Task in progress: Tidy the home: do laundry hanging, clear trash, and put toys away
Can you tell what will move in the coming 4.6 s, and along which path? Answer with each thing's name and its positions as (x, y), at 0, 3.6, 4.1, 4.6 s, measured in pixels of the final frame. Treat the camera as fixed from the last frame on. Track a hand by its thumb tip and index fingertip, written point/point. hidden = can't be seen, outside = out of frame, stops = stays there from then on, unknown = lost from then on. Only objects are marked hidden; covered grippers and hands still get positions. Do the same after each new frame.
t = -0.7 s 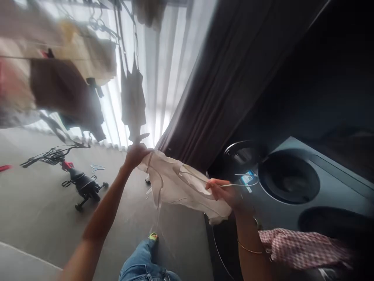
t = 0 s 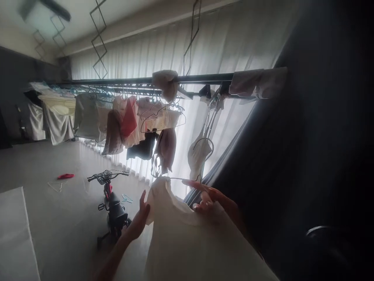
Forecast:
white T-shirt: (196, 244) hidden hidden (193, 166)
left hand: (147, 201)/(145, 187) outside outside/(288, 266) (198, 244)/(177, 213)
right hand: (206, 189)/(189, 182) outside outside unknown

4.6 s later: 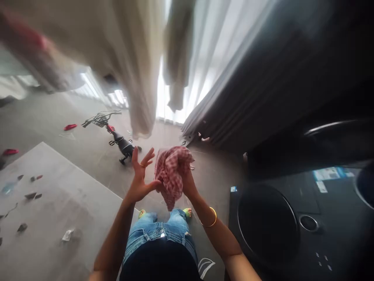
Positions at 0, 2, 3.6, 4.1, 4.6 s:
red-and-white checkered shorts: hidden (10, 114) outside outside outside
left hand: (150, 173)/(137, 146) outside outside outside outside

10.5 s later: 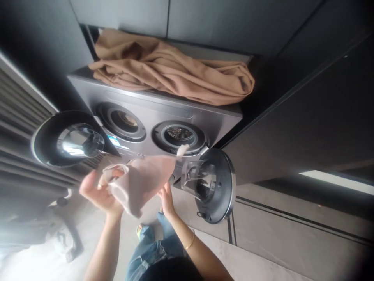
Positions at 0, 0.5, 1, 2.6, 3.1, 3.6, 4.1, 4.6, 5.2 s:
pale pink bra: (143, 181) (67, 224) (58, 270) hidden hidden hidden hidden hidden hidden
left hand: (124, 174)/(116, 166) (91, 190)/(90, 178) (72, 224)/(83, 220) unknown
right hand: (160, 184)/(158, 179) (117, 231)/(121, 190) (119, 209)/(120, 203) unknown

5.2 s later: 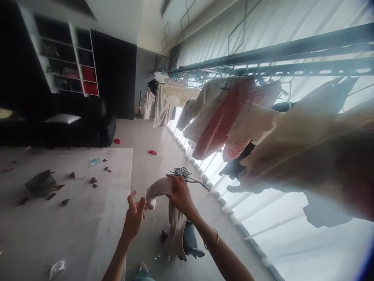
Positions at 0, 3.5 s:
pale pink bra: (172, 207) (158, 124)
left hand: (144, 197)/(137, 190) (162, 120)/(167, 119)
right hand: (165, 192)/(164, 177) (170, 141)/(168, 143)

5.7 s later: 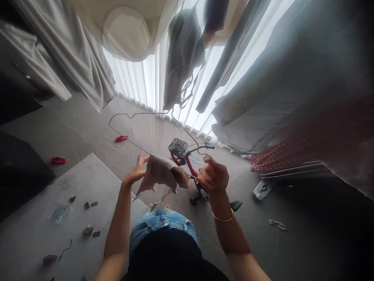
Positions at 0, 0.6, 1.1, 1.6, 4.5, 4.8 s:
pale pink bra: (162, 175) (156, 166) (153, 167) (167, 159) (253, 60) (253, 60)
thin metal wire hanger: (161, 137) (152, 146) (158, 135) (189, 126) outside outside
pale blue plastic hanger: hidden hidden hidden hidden outside (196, 93)
left hand: (154, 167)/(146, 150) (149, 143)/(137, 136) (148, 145)/(143, 138) (158, 143)/(142, 127) outside (184, 125)/(179, 100)
right hand: (211, 163)/(204, 162) (188, 172)/(177, 170) (192, 167)/(181, 161) (218, 164)/(200, 152) outside (245, 88)/(278, 59)

